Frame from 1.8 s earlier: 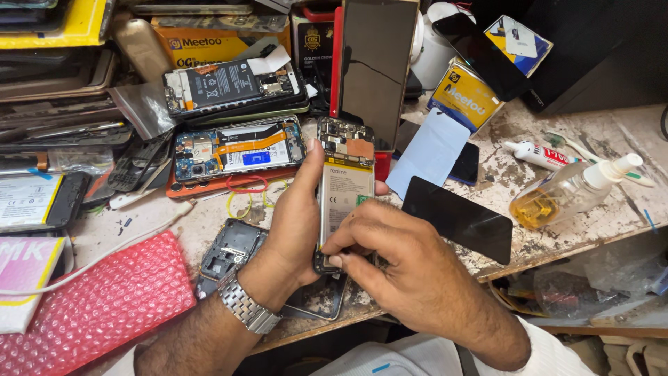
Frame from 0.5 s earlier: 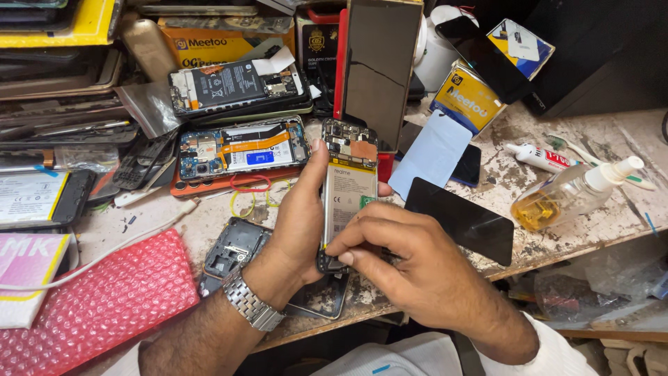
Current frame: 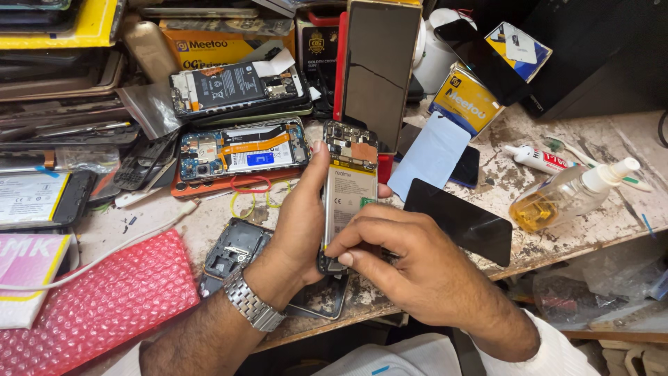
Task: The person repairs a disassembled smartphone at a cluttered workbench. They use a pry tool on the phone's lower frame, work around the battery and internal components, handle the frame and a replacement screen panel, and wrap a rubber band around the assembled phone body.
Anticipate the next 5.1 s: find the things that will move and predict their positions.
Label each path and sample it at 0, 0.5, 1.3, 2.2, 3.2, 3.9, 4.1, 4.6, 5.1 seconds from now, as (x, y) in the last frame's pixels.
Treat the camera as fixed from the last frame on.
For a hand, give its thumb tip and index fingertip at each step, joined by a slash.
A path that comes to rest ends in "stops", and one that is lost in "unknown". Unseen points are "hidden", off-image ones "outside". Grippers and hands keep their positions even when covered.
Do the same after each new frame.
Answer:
disassembled phone body with battery: (350, 196) (351, 198) (350, 195) (354, 197) (350, 196) (341, 200) (324, 196) (301, 195) (294, 205)
left hand: (316, 145)/(372, 162) (317, 147)/(372, 162) (316, 145)/(371, 159) (321, 148)/(375, 165) (314, 152)/(368, 163) (297, 152)/(365, 167) (274, 153)/(350, 160) (234, 171)/(333, 166) (229, 185)/(328, 183)
right hand: (348, 261)/(337, 251) (350, 263)/(341, 252) (350, 265)/(334, 253) (348, 269)/(345, 250) (344, 283)/(340, 264) (338, 283)/(333, 264) (343, 276)/(364, 239) (325, 281)/(321, 274) (313, 283)/(309, 283)

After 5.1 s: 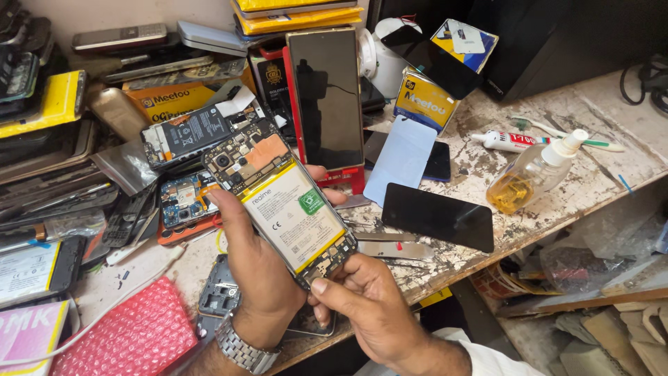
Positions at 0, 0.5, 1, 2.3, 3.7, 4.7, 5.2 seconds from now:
disassembled phone body with battery: (282, 203) (276, 205) (275, 205) (273, 203) (309, 211) (230, 191) (221, 310)
left hand: (206, 191)/(313, 172) (202, 199)/(305, 170) (199, 200)/(304, 172) (198, 196)/(295, 167) (256, 185)/(334, 180) (188, 171)/(219, 156) (204, 285)/(213, 248)
right hand: (318, 284)/(315, 285) (314, 283)/(307, 285) (318, 275)/(306, 279) (308, 276)/(303, 272) (376, 214)/(377, 186) (393, 295)/(389, 289) (397, 282)/(398, 278)

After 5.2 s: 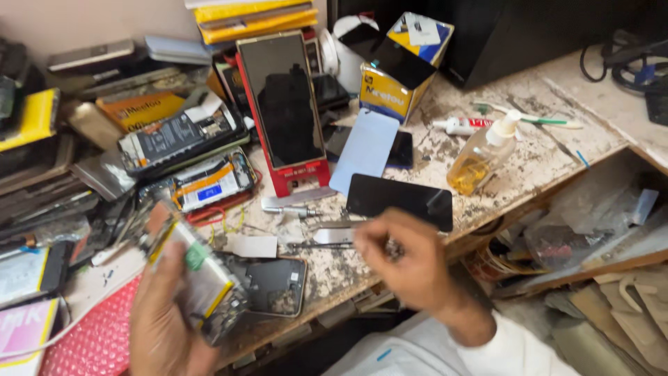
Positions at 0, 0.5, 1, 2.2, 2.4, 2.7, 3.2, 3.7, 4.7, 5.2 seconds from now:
disassembled phone body with battery: (191, 272) (168, 349) (195, 374) (207, 362) (210, 362) (229, 363) (280, 355) (225, 370) (223, 366) outside
replacement screen panel with teal tabs: (387, 54) (358, 53) (385, 63) (337, 259) (335, 260) (333, 269) (340, 280) (335, 296) (282, 338) (339, 343)
left hand: (171, 246)/(182, 216) (139, 345)/(158, 307) (155, 369)/(214, 301) (171, 371)/(221, 279) (176, 370)/(224, 281) (219, 366)/(233, 283) (318, 366)/(266, 300) (183, 367)/(236, 291) outside/(223, 301) outside/(245, 310)
right hand: (360, 237)/(361, 234) (357, 82)/(384, 50) (374, 81)/(401, 69) (378, 282)/(312, 262) (377, 279)/(307, 267) (375, 285)/(306, 273) (361, 348)/(329, 275) (343, 367)/(306, 292) outside/(295, 326) outside/(323, 305)

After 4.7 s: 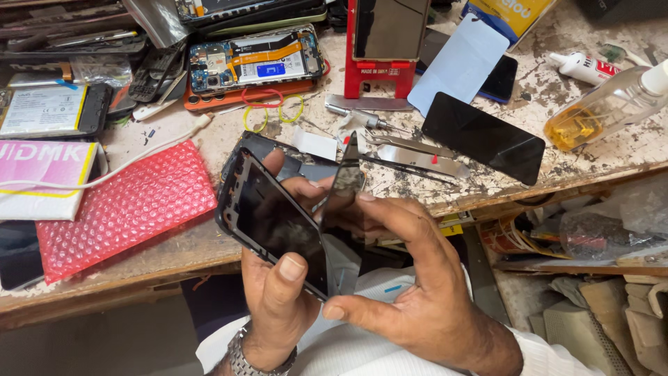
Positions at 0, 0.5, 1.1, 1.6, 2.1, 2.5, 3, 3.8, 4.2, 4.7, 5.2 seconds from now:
disassembled phone body with battery: (277, 225) (305, 248) (323, 220) (298, 213) (289, 228) (282, 235) (316, 223) (309, 221) (300, 224) (294, 226) (290, 224)
replacement screen panel with teal tabs: (342, 217) (396, 245) (386, 224) (324, 219) (306, 225) (299, 231) (328, 218) (309, 218) (301, 221) (295, 223) (291, 221)
left hand: (297, 256)/(278, 159) (334, 326)/(306, 172) (374, 288)/(317, 159) (328, 276)/(306, 161) (327, 295)/(308, 174) (321, 304)/(307, 181) (318, 243)/(305, 193) (273, 223)/(279, 193) (282, 236)/(268, 193) (276, 236)/(263, 193) (266, 229)/(257, 183)
right hand: (336, 317)/(370, 204) (369, 326)/(387, 200) (369, 320)/(384, 201) (334, 309)/(339, 217) (330, 300)/(329, 226) (318, 304)/(324, 235) (328, 273)/(347, 207) (388, 244)/(377, 232) (380, 247)/(373, 238) (372, 255)/(365, 245) (363, 261)/(356, 240)

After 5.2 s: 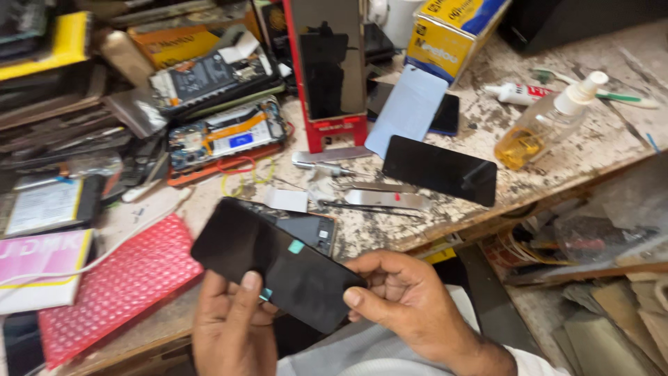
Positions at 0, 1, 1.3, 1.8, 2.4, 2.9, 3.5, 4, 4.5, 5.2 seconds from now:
disassembled phone body with battery: (277, 267) (290, 263) (300, 263) (357, 318) (361, 347) (361, 346) (369, 346) stops
replacement screen panel with teal tabs: (277, 264) (293, 262) (303, 261) (362, 318) (364, 346) (363, 345) (371, 344) stops
left hand: (252, 276)/(240, 232) (297, 269)/(281, 222) (308, 276)/(286, 223) (371, 362)/(366, 297) outside/(376, 325) outside/(375, 328) outside/(381, 334) outside/(380, 332) outside/(379, 330) outside/(378, 323)
right hand: (355, 294)/(347, 274) (356, 319)/(336, 278) (357, 322)/(339, 281) (383, 284)/(369, 268) (384, 306)/(366, 302) (381, 297)/(369, 300) (397, 297)/(381, 305) (393, 294)/(380, 300) (387, 301)/(382, 302) (386, 302)/(379, 299)

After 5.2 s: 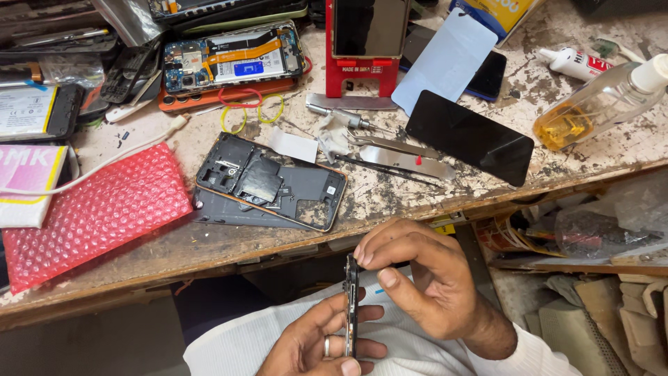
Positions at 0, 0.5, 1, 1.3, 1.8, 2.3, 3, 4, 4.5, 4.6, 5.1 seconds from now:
disassembled phone body with battery: (351, 308) (334, 324) (329, 316) (316, 301) (307, 299) (308, 293) (303, 277) (320, 288) (318, 286) (318, 287) (307, 284)
replacement screen panel with teal tabs: (355, 308) (361, 322) (370, 337) (430, 330) (480, 304) (492, 263) (496, 243) (431, 309) (436, 320) (436, 310) hidden
left hand: (358, 356)/(364, 291) (319, 342)/(370, 297) (296, 300)/(370, 285) (278, 281)/(361, 257) (265, 270)/(351, 251) (264, 267)/(351, 244) (260, 259)/(345, 233) (280, 277)/(356, 253) (279, 280)/(353, 251) (279, 281)/(354, 252) (270, 294)/(346, 258)
right hand: (380, 273)/(373, 269) (374, 286)/(367, 264) (408, 292)/(398, 263) (475, 275)/(478, 238) (533, 241)/(529, 220) (537, 227)/(531, 238) (546, 215)/(544, 206) (451, 285)/(444, 258) (445, 320)/(409, 259) (439, 318)/(401, 266) (490, 308)/(457, 255)

